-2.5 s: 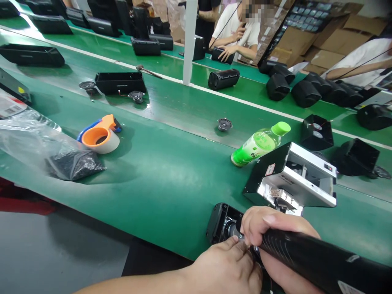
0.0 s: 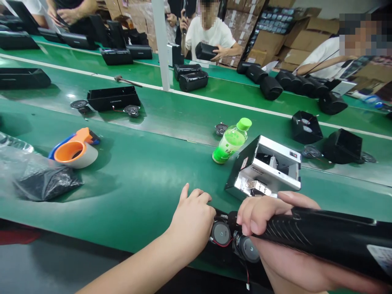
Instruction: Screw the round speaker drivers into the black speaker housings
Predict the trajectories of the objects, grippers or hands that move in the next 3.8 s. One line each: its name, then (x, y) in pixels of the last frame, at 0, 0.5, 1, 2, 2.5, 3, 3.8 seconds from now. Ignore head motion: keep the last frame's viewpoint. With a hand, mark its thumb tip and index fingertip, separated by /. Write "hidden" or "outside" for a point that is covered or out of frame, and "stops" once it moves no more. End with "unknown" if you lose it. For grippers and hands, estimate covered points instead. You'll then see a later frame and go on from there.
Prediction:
black electric screwdriver: (322, 237) (373, 247) outside (336, 224) (287, 215) (277, 213) (266, 208)
black speaker housing: (236, 243) (240, 240) (264, 247) (239, 242) stops
left hand: (210, 218)/(214, 221) (215, 211)/(215, 218) (270, 180)/(269, 186) (215, 270)/(209, 199) (218, 269)/(211, 199) (220, 270)/(212, 199) (216, 272)/(210, 199)

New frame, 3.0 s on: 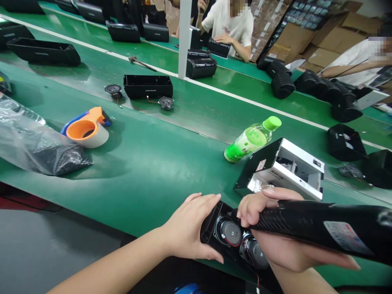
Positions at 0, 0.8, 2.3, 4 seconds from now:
black electric screwdriver: (318, 225) (303, 218) outside outside
right hand: outside/(268, 193) (358, 278)/(257, 195) outside/(300, 249) (249, 271)/(233, 283)

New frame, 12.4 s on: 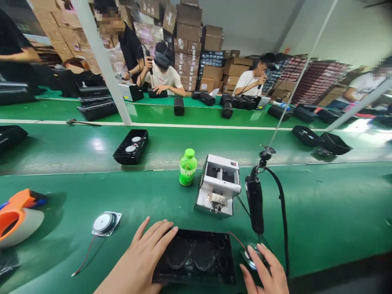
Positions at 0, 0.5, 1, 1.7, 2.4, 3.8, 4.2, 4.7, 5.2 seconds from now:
black speaker housing: (195, 256) (184, 259) (185, 261) (188, 261) (188, 256) stops
round speaker driver: (253, 257) (254, 271) (200, 263) (202, 253) hidden (196, 254) (198, 254) stops
round speaker driver: (106, 223) (106, 223) (106, 223) (106, 223) (106, 223) (93, 238) (89, 244) (166, 254) (175, 252)
left hand: (150, 273)/(180, 231) (147, 278)/(164, 227) (152, 288)/(161, 231) (176, 246)/(171, 256) (206, 267)/(205, 268) (99, 231)/(106, 231) (90, 250)/(101, 236) (156, 265)/(173, 256) (169, 267)/(181, 253)
right hand: (249, 264)/(250, 251) (252, 279)/(250, 257) (212, 268)/(195, 249) (212, 265)/(196, 249) (212, 260)/(201, 257) (200, 258)/(197, 256) (208, 255)/(196, 254) (210, 263)/(195, 252) (209, 263)/(194, 254)

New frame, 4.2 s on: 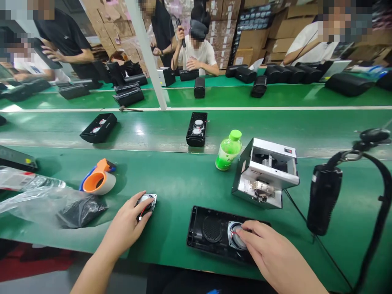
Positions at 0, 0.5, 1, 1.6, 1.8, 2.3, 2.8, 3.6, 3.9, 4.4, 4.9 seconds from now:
black electric screwdriver: (323, 198) (323, 198) (323, 198) (323, 198) (323, 198) (323, 198) (323, 198) outside (350, 200) (386, 223) (356, 223)
round speaker driver: (146, 204) (211, 228) (214, 228) (215, 228) (216, 229) (215, 230) (215, 232) hidden hidden hidden hidden
left hand: (147, 208)/(153, 201) (203, 234)/(218, 231) (209, 238)/(221, 230) (207, 233)/(222, 227) (209, 235)/(222, 227) (209, 236)/(220, 230) (208, 239)/(222, 221) (241, 247)/(247, 230) (245, 252)/(242, 235) (242, 248)/(241, 235) (238, 252)/(237, 233)
right hand: (250, 239)/(236, 235) (250, 247)/(235, 233) (250, 247)/(235, 235) (248, 247)/(234, 235) (247, 246)/(234, 234) (248, 247)/(235, 236) (261, 240)/(253, 227) outside/(369, 176) outside/(296, 183) outside/(375, 184) outside/(301, 195)

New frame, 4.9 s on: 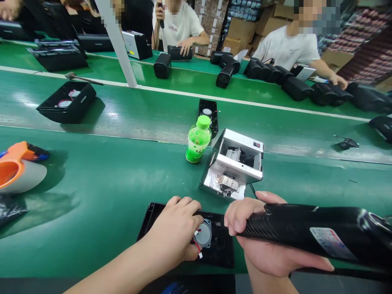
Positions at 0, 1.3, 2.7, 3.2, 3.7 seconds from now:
black electric screwdriver: (309, 231) (285, 237) (319, 224) (309, 201) (291, 288)
right hand: (380, 285)/(260, 195) (345, 290)/(241, 205) unknown

